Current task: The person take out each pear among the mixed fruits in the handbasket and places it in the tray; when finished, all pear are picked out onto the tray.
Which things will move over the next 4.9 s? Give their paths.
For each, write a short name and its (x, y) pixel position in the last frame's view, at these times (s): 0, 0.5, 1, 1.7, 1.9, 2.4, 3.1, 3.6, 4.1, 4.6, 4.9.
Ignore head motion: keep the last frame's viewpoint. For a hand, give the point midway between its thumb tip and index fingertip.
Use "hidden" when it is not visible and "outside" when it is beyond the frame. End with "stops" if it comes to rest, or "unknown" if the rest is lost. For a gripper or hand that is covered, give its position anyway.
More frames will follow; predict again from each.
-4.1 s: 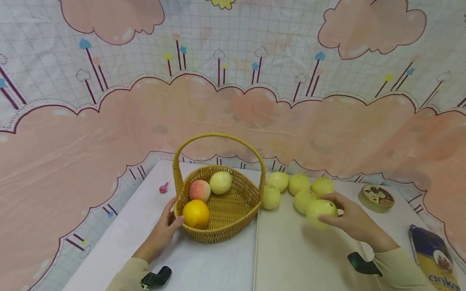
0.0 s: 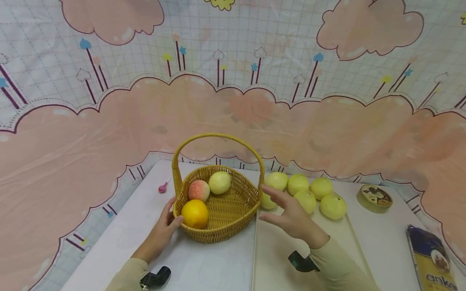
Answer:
right hand: (256, 201) (232, 191) (220, 182) (219, 179) (218, 179) (218, 178) (218, 178) (214, 182) (212, 184) stops

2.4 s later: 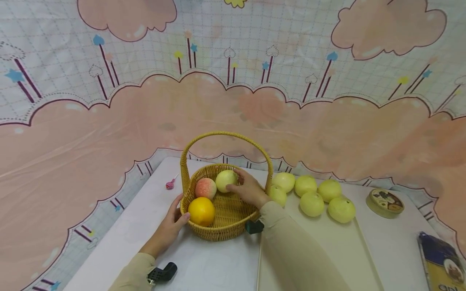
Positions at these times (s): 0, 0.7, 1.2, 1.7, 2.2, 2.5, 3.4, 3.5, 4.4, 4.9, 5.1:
pale yellow-green pear: (227, 181) (226, 181) (226, 181) (227, 182) (227, 185) (227, 187) (225, 194) (225, 195) (236, 200) (255, 214) (269, 217)
right hand: (225, 176) (225, 177) (221, 181) (219, 183) (220, 184) (220, 185) (217, 192) (217, 192) (227, 198) (248, 211) (261, 215)

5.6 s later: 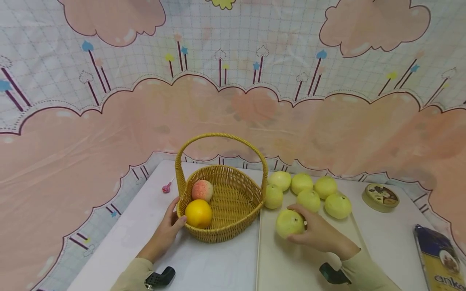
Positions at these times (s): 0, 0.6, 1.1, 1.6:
pale yellow-green pear: (290, 225) (303, 228) stops
right hand: (282, 221) (294, 223) (297, 220) (301, 221)

